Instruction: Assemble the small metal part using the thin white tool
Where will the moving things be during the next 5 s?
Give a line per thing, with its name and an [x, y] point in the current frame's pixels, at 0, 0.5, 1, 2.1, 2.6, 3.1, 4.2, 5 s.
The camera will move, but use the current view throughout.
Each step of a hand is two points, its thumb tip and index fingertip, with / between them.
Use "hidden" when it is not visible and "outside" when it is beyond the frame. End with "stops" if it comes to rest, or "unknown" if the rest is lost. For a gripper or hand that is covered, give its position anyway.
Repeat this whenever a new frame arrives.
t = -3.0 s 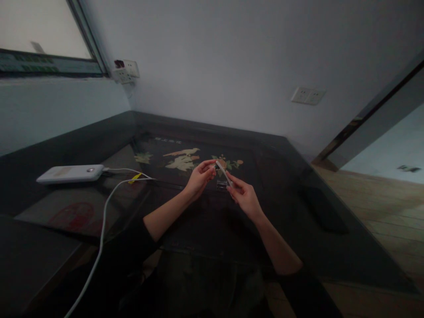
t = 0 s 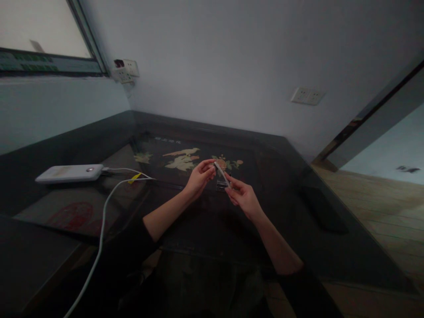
thin white pen-shaped tool: [222, 174] [229, 168] [235, 173] [237, 173] [239, 171] [238, 170] [239, 171] [239, 175]
small metal tip: [215, 165] [219, 165] [227, 178] [230, 178] [229, 179] [229, 179] [229, 179] [230, 183]
left hand: [216, 168]/[215, 162] [219, 171]/[217, 161] [228, 184]/[229, 171] [231, 187]/[230, 177] [228, 185]/[227, 180] [227, 183]/[227, 180] [227, 177]/[229, 175] [228, 181]/[234, 182]
right hand: [225, 189]/[223, 174] [230, 185]/[231, 169] [229, 186]/[227, 177] [233, 183]/[233, 182] [233, 182]/[234, 181] [232, 183]/[233, 180] [232, 183]/[232, 181] [230, 185]/[230, 183]

